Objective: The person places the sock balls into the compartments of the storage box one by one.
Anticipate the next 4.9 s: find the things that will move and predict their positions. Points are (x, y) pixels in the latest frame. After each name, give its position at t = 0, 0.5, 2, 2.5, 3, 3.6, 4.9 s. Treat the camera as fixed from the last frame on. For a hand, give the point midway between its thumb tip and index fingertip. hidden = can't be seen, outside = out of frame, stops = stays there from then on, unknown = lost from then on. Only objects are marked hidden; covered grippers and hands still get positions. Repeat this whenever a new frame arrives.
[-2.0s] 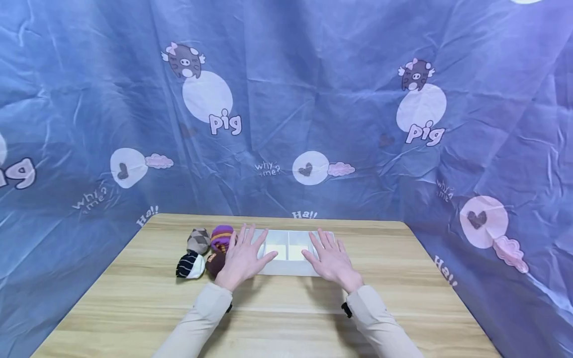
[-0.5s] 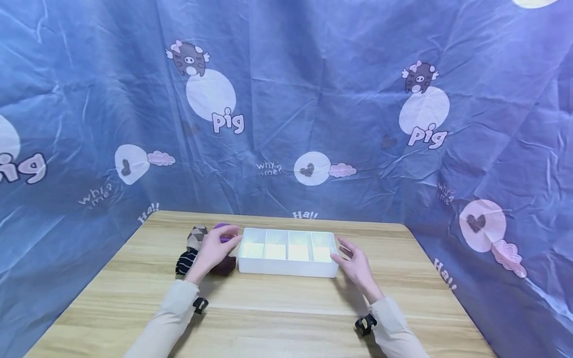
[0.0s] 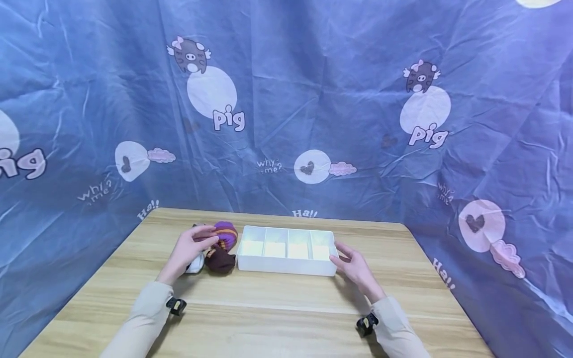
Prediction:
black and white striped sock ball: (194, 265) (194, 265) (189, 261) (190, 261) (189, 263) (186, 254) (221, 236)
left hand: (219, 235) (199, 241) (193, 260) (193, 260) (192, 261) (191, 247) (225, 228)

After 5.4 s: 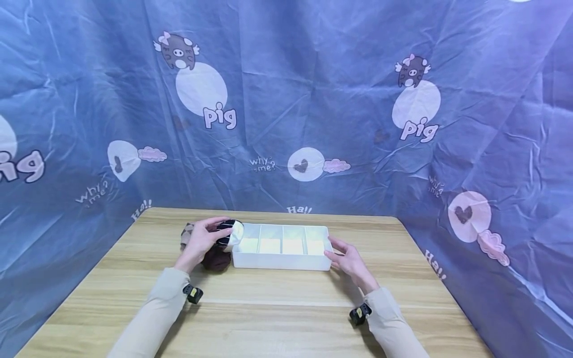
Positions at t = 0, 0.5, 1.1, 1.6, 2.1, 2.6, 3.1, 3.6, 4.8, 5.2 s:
black and white striped sock ball: (229, 233) (237, 234) (245, 237) (247, 242) stops
left hand: (233, 225) (240, 226) (248, 227) (251, 232) (250, 231) (237, 228) (226, 236) (219, 244) (221, 257) (220, 254)

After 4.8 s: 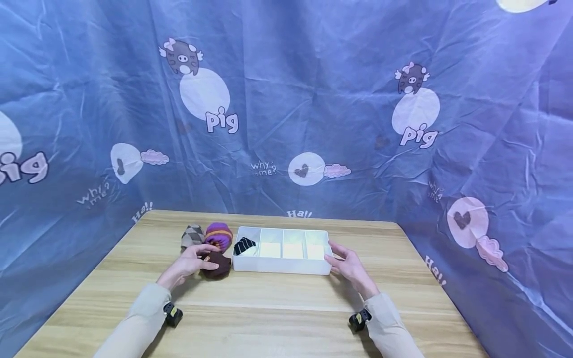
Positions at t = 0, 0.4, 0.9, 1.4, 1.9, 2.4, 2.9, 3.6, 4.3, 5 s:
dark brown sock ball: (216, 265) (216, 264) (216, 245) (220, 238) (231, 234) (244, 232) (254, 232) (265, 235) (271, 240) (271, 245)
left hand: (221, 261) (221, 258) (217, 241) (218, 236) (230, 232) (244, 230) (254, 230) (268, 233) (276, 237) (280, 241)

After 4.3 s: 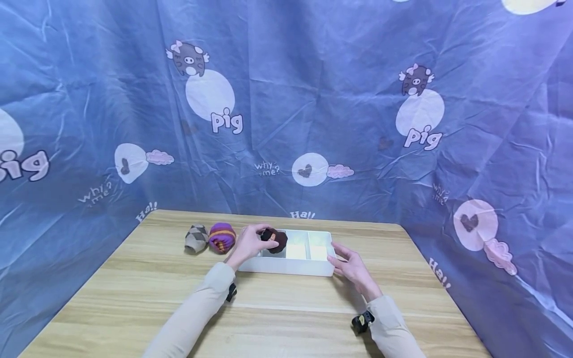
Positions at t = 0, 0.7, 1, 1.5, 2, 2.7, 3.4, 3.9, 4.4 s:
left hand: (280, 237) (283, 242) (283, 239) (275, 234) (261, 234) (237, 236) (213, 230) (197, 228) (199, 228)

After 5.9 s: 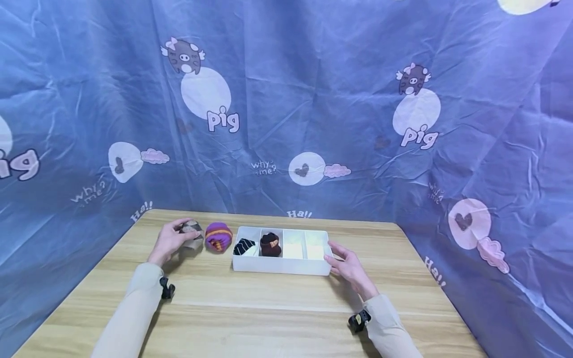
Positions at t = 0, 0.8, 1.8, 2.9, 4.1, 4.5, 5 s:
gray argyle sock ball: (191, 233) (217, 224) (246, 220) (274, 226) (293, 237) (294, 241) (294, 244)
left hand: (197, 228) (224, 218) (252, 217) (282, 220) (305, 232) (305, 237) (301, 236)

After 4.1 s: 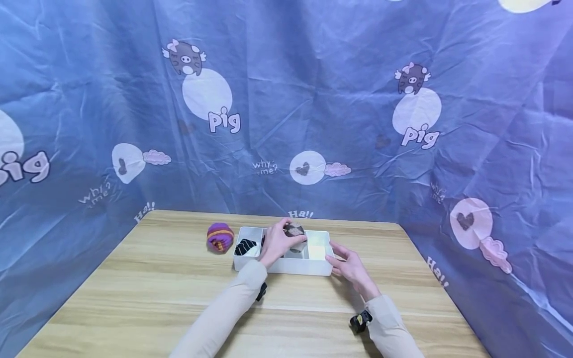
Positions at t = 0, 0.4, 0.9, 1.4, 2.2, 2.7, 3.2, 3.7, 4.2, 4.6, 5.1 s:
left hand: (306, 231) (306, 236) (302, 236) (296, 231) (274, 225) (251, 227) (233, 227) (219, 228) stops

